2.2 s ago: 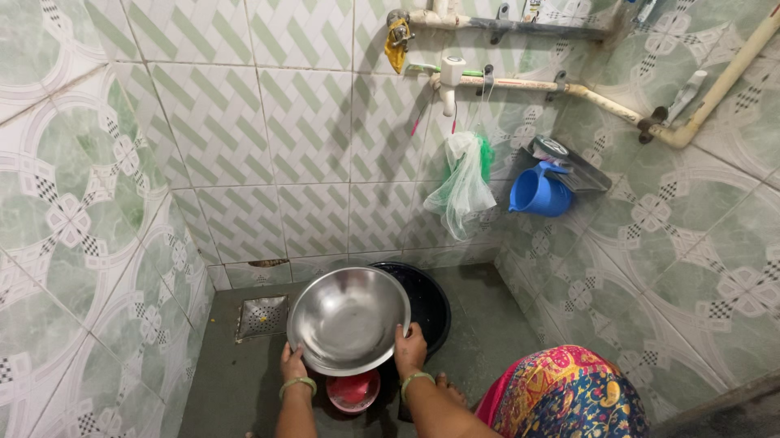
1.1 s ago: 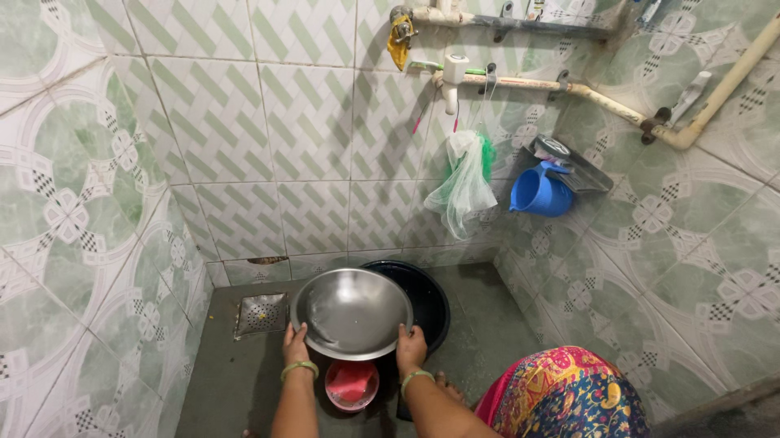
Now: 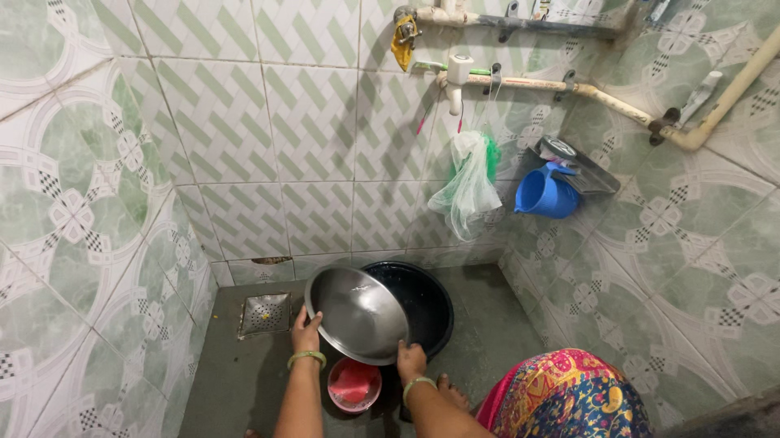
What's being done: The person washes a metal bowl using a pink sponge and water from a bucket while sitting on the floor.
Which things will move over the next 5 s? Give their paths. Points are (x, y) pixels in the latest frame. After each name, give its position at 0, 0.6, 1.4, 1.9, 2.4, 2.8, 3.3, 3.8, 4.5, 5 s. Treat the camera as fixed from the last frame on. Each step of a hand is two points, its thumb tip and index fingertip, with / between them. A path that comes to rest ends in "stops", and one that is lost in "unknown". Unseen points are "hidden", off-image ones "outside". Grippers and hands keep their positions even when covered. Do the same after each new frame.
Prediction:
stainless steel bowl: (357, 315) (371, 282) (351, 319) (340, 313) (337, 313) (350, 299) (351, 305) (365, 303) (313, 289) (330, 287)
left hand: (322, 307)/(308, 296) (325, 306)/(317, 284) (291, 303)/(299, 303) (296, 306)/(288, 296) (280, 298)/(283, 297) (303, 288)/(304, 284) (298, 294)/(301, 289) (324, 292)/(328, 283) (271, 286)/(269, 283) (289, 277)/(289, 273)
right hand: (399, 330)/(409, 341) (414, 312)/(402, 313) (415, 297)/(407, 292) (398, 307)/(391, 308) (403, 289)/(391, 286) (328, 286)/(328, 264) (375, 285)/(394, 270) (377, 261)/(387, 245) (351, 364)/(350, 353) (349, 381)/(349, 363)

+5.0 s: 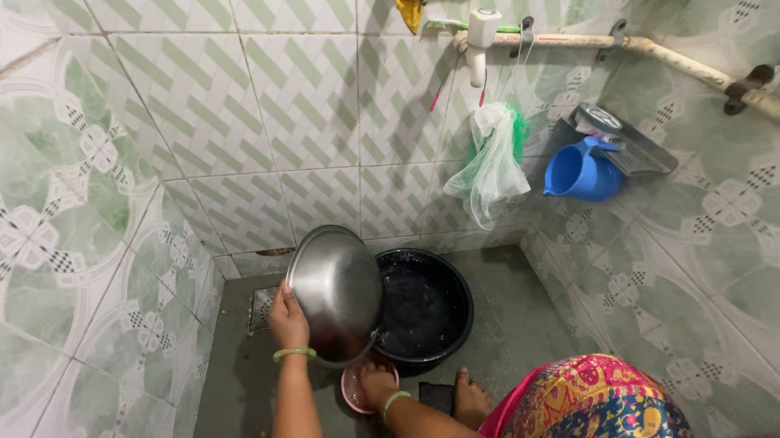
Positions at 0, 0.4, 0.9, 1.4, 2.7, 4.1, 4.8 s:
stainless steel bowl: (334, 293) (337, 289) (316, 310) (340, 328) (340, 321) (340, 319) (370, 315)
pink sponge: (375, 385) (380, 377) (387, 368) (363, 339) (368, 338) (338, 344) (345, 316)
left hand: (287, 285)/(287, 278) (290, 283)/(288, 276) (260, 306)/(260, 302) (286, 305)/(285, 296) (288, 302)/(286, 293) (292, 299)/(287, 290) (315, 302)/(321, 295)
right hand: (361, 384)/(360, 363) (357, 387)/(362, 381) (365, 350)/(367, 353) (358, 318)/(366, 300) (362, 319)/(369, 293) (339, 325)/(344, 296) (342, 298)/(344, 261)

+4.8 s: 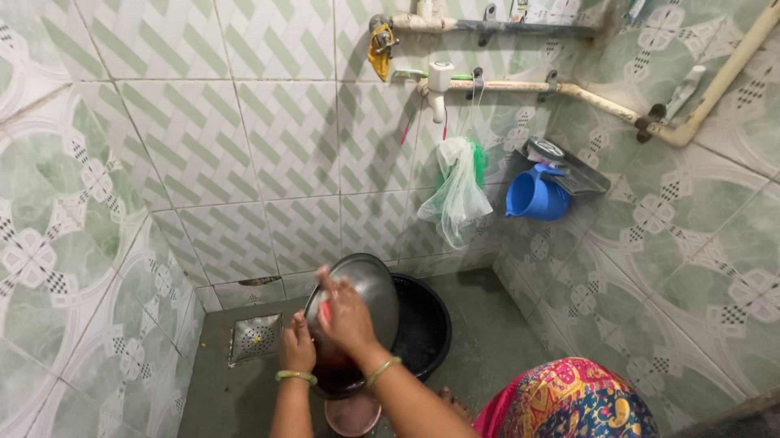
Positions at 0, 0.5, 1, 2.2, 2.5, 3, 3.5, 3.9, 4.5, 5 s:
stainless steel bowl: (351, 322) (358, 323) (364, 322) (373, 316) (362, 325) (350, 329) (341, 328) (341, 326) (340, 331) (338, 325)
pink sponge: (327, 313) (337, 294) (370, 274) (428, 288) (404, 287) (350, 284) (350, 284) (360, 285) (372, 285) (381, 286)
left hand: (300, 315)/(306, 311) (309, 314)/(312, 309) (322, 317)/(319, 309) (327, 313)/(316, 301) (331, 303)/(326, 305) (307, 303)/(307, 311) (294, 303)/(297, 313) (295, 304)/(299, 311) (295, 305)/(295, 318) (286, 307)/(288, 325)
right hand: (324, 305)/(326, 270) (335, 289)/(338, 259) (365, 268)/(370, 250) (433, 274)/(424, 280) (380, 269)/(382, 268) (348, 280)/(346, 267) (348, 279)/(345, 267) (326, 291)/(320, 282) (325, 293)/(321, 280) (379, 274)/(375, 268)

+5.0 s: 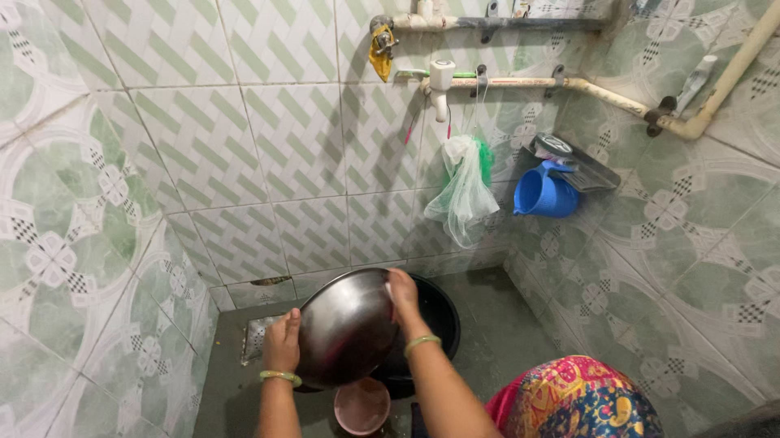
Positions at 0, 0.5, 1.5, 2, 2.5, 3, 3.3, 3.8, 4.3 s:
stainless steel bowl: (347, 327) (354, 328) (357, 330) (362, 352) stops
pink sponge: (390, 288) (393, 284) (399, 277) (351, 292) (372, 287) (393, 282) (416, 320) (354, 291) (405, 294)
left hand: (296, 309)/(298, 328) (313, 308)/(309, 308) (302, 315)/(308, 318) (306, 315)/(316, 320) (305, 308)/(315, 314) (312, 308)/(315, 314) (305, 307)/(313, 314) (318, 301)/(319, 320) (312, 306)/(314, 313)
right hand: (388, 276)/(383, 271) (315, 305)/(314, 297) (396, 271)/(396, 274) (348, 293)/(348, 291) (368, 286)/(367, 280) (385, 283)/(384, 286) (417, 301)/(410, 306) (351, 290)/(353, 289) (393, 286)/(391, 289)

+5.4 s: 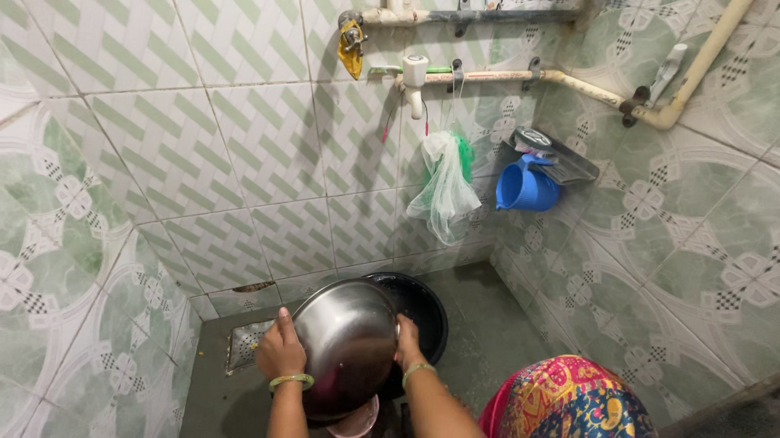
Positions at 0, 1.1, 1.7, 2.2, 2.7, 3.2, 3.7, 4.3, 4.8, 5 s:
stainless steel bowl: (344, 349) (331, 341) (313, 346) (316, 344) (300, 326) (301, 340) (295, 346) (299, 346) (302, 340) (315, 334)
pink sponge: hidden hidden (345, 318) (341, 328) (354, 384) (340, 357) (325, 329) (331, 320) (306, 353) (320, 323)
left hand: (284, 311)/(290, 323) (275, 314)/(279, 321) (274, 313)/(269, 322) (277, 311)/(272, 325) (251, 314)/(247, 326) (252, 317)/(253, 328) (243, 328)/(244, 336) (248, 325)/(250, 333) (257, 317)/(257, 332) (271, 311)/(269, 320)
right hand: (398, 307)/(388, 312) (382, 295)/(381, 289) (339, 314)/(340, 292) (337, 320)/(340, 293) (357, 355)/(354, 375) (354, 325)/(359, 318) (324, 311)/(317, 299) (337, 292)/(333, 283) (286, 343)/(290, 313) (322, 304)/(321, 281)

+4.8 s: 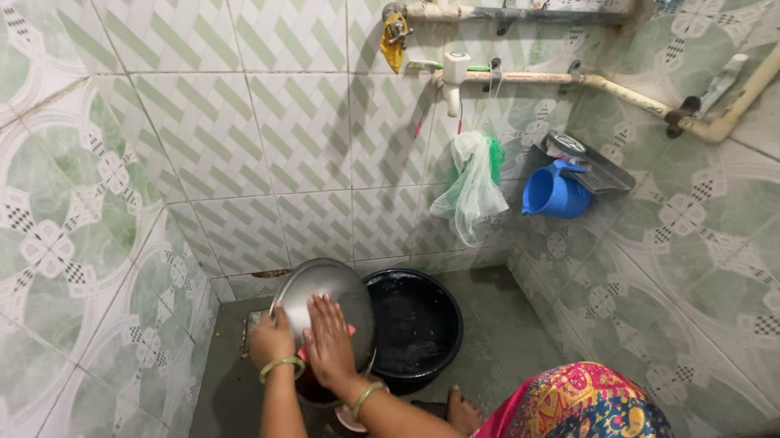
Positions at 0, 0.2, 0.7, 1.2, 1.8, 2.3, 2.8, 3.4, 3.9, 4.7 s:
pink sponge: (327, 342) (341, 314) (335, 340) (357, 315) (362, 305) (333, 312) (323, 341) (333, 335) (371, 306) (338, 330)
left hand: (279, 302)/(277, 316) (294, 298)/(290, 306) (285, 298)/(284, 307) (278, 303)/(275, 309) (283, 299)/(281, 307) (296, 301)/(284, 305) (275, 296)/(272, 309) (270, 300)/(269, 314) (291, 299)/(275, 305) (275, 300)/(271, 309)
right hand: (308, 331)/(313, 301) (345, 295)/(345, 272) (327, 324)/(337, 294) (357, 315)/(373, 294) (360, 303)/(374, 281) (328, 311)/(338, 280) (324, 337)/(341, 305) (331, 331)/(355, 305) (366, 307)/(381, 289) (336, 327)/(355, 299)

